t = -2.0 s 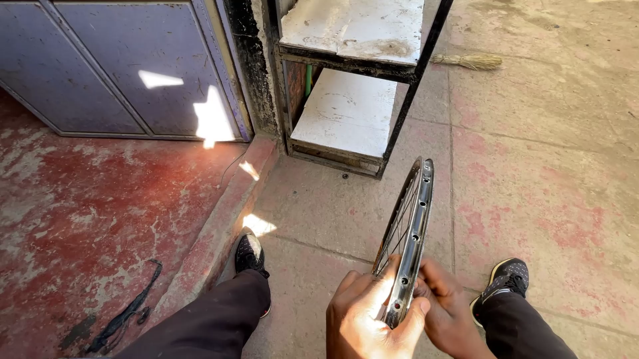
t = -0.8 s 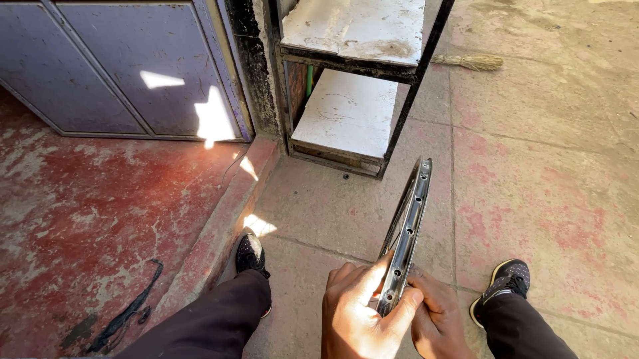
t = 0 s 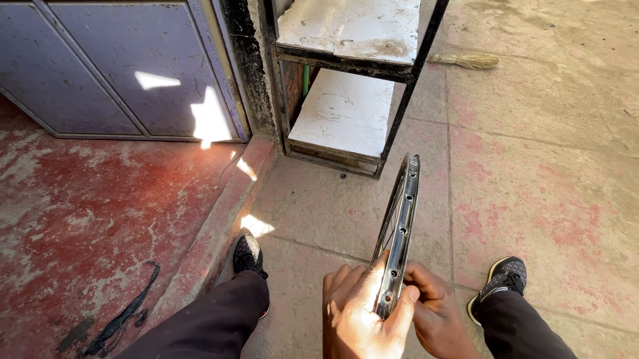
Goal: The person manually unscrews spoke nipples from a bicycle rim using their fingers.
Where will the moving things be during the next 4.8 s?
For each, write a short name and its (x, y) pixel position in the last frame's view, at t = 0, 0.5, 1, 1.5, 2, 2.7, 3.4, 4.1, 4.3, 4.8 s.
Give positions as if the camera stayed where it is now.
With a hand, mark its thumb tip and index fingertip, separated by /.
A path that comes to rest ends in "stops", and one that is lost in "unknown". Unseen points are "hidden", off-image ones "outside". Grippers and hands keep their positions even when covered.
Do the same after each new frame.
spoked bicycle wheel without tire: (399, 235) (404, 240) (406, 242) (404, 241) (409, 249) (406, 249) (389, 240) (406, 241) (407, 239) (388, 237)
round metal spoke wrench: hidden hidden hidden hidden (434, 245) (416, 261) hidden hidden hidden (391, 267)
left hand: (410, 295)/(392, 253) (414, 298)/(403, 259) (417, 306)/(401, 263) (412, 308)/(404, 262) (377, 296)/(404, 274) (376, 290)/(393, 285) (399, 299)/(387, 249) (416, 308)/(406, 252) (413, 305)/(405, 249) (393, 298)/(389, 242)
right hand: (395, 292)/(383, 276) (411, 298)/(393, 269) (403, 279)/(394, 263) (406, 279)/(389, 267) (434, 260)/(423, 252) (404, 273)/(400, 272) (394, 281)/(385, 266) (400, 282)/(390, 271) (419, 267)/(406, 277) (396, 263)/(382, 272)

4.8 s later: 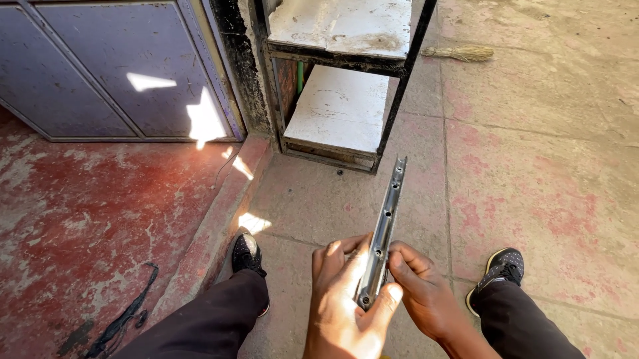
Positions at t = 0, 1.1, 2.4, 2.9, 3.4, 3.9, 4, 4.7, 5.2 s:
spoked bicycle wheel without tire: (382, 231) (369, 238) (369, 237) (377, 234) (368, 236) (360, 237) (360, 240) (382, 234) (385, 230)
round metal spoke wrench: (387, 261) (366, 266) (364, 284) (364, 283) (363, 281) (354, 285) (356, 284) (372, 275) (374, 273)
left hand: (388, 293)/(383, 237) (348, 247)/(363, 226) (349, 251)/(365, 230) (368, 263)/(358, 241) (361, 260)/(349, 274) (348, 260)/(348, 264) (351, 265)/(357, 257) (356, 272)/(365, 247) (359, 269)/(360, 254)
right hand: (392, 257)/(378, 267) (378, 275)/(365, 283) (360, 293)/(348, 287) (377, 277)/(357, 271) (366, 274)/(361, 286) (350, 297)/(359, 299) (366, 285)/(370, 288) (368, 281)/(362, 264) (379, 276)/(363, 273)

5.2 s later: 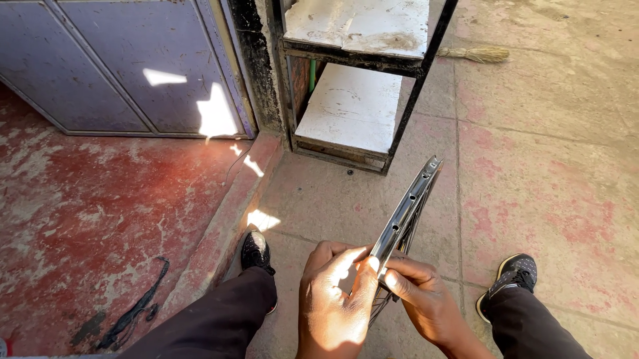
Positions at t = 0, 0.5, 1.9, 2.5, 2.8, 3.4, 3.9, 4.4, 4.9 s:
spoked bicycle wheel without tire: (398, 231) (410, 228) (419, 257) (431, 284) (438, 288) (420, 272) (438, 295) (447, 314) (461, 310)
round metal spoke wrench: (383, 273) hidden hidden hidden hidden hidden hidden hidden (436, 320)
left hand: (371, 270)/(371, 254) (389, 268)/(390, 260) (417, 325)/(416, 297) outside/(424, 353) outside/(430, 355) (394, 355)/(402, 330) outside/(426, 353) outside outside
right hand: (388, 277)/(372, 273) (404, 274)/(385, 259) (413, 298)/(396, 295) (435, 333)/(421, 333) (432, 350)/(405, 346) (394, 330)/(382, 331) (418, 326)/(405, 309) (409, 343)/(416, 329) (454, 308)/(435, 315)

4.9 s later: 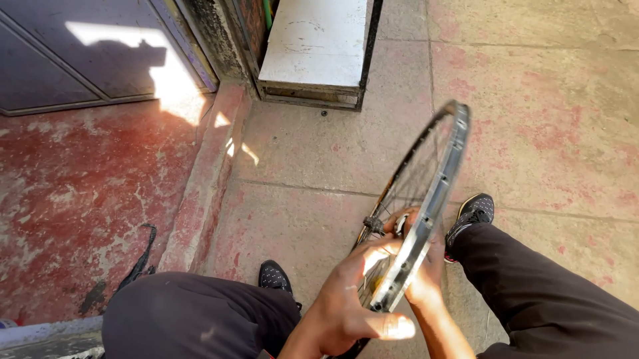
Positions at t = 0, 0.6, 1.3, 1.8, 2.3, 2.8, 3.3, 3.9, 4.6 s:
spoked bicycle wheel without tire: (417, 209) (422, 210) (377, 209) (364, 206) (367, 208) (358, 207) (359, 207) (370, 209) (363, 207)
round metal spoke wrench: (401, 225) (415, 226) (412, 231) (387, 243) (395, 221) (394, 228) (399, 238) (411, 227) (420, 218)
left hand: (392, 287)/(392, 262) (410, 270)/(400, 272) (382, 242)/(374, 255) (357, 227)/(352, 243) (351, 223)/(352, 240) (345, 221)/(342, 238) (346, 224)/(343, 240) (358, 228)/(366, 237) (349, 219)/(346, 237)
right hand: (415, 212)/(401, 223) (429, 211)/(412, 223) (430, 221)/(407, 233) (395, 230)/(374, 241) (402, 209)/(389, 201) (380, 255)/(392, 204) (386, 264)/(402, 217) (364, 244)/(358, 216) (427, 218)/(424, 204)

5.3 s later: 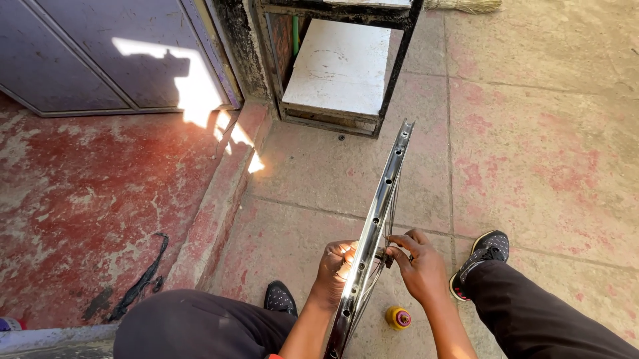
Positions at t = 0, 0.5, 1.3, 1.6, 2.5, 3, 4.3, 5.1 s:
spoked bicycle wheel without tire: (373, 237) (373, 235) (391, 233) (409, 244) (399, 246) (399, 241) (378, 238) (379, 238)
round metal spoke wrench: (411, 256) hidden hidden hidden (429, 243) (470, 296) (412, 257) hidden
left hand: (359, 249)/(361, 265) (362, 251)/(374, 257) (379, 265)/(364, 277) (380, 266)/(373, 280) (380, 265)/(369, 271) (403, 253)/(398, 266) (362, 243)/(359, 253) (366, 242)/(365, 256)
right hand: (388, 250)/(390, 241) (390, 240)/(397, 232) (401, 230)/(404, 216) (411, 237)/(415, 228) (417, 253)/(419, 226) (421, 298)/(447, 280) (406, 276)/(404, 236) (383, 270)/(376, 232)

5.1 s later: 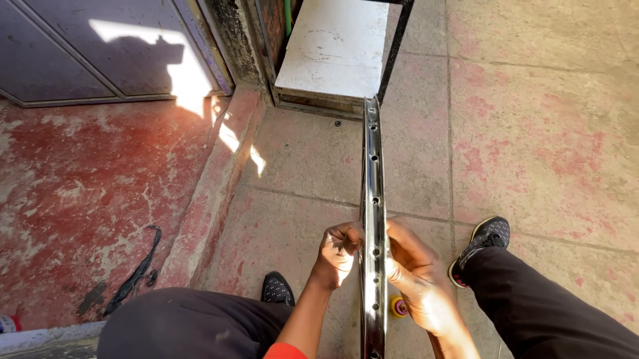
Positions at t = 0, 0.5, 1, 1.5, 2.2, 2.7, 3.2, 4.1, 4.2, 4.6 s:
spoked bicycle wheel without tire: (374, 229) (370, 224) (370, 218) (379, 218) (383, 215) (389, 216) (393, 216) (397, 218) (392, 216) (397, 219)
left hand: (362, 233)/(361, 248) (355, 237)/(357, 233) (344, 238)/(356, 239) (363, 227)/(365, 242) (369, 234)/(371, 233) (375, 241)/(363, 251) (379, 236)/(372, 250) (378, 242)/(390, 230) (368, 239)/(375, 246) (379, 238)/(392, 225)
right hand: (377, 263)/(371, 224) (372, 258)/(356, 230) (383, 242)/(352, 224) (381, 252)/(362, 211) (400, 231)/(405, 255) (397, 229)/(384, 236) (396, 241)/(382, 237) (395, 238)/(394, 240) (420, 237)/(399, 243) (402, 235)/(386, 248)

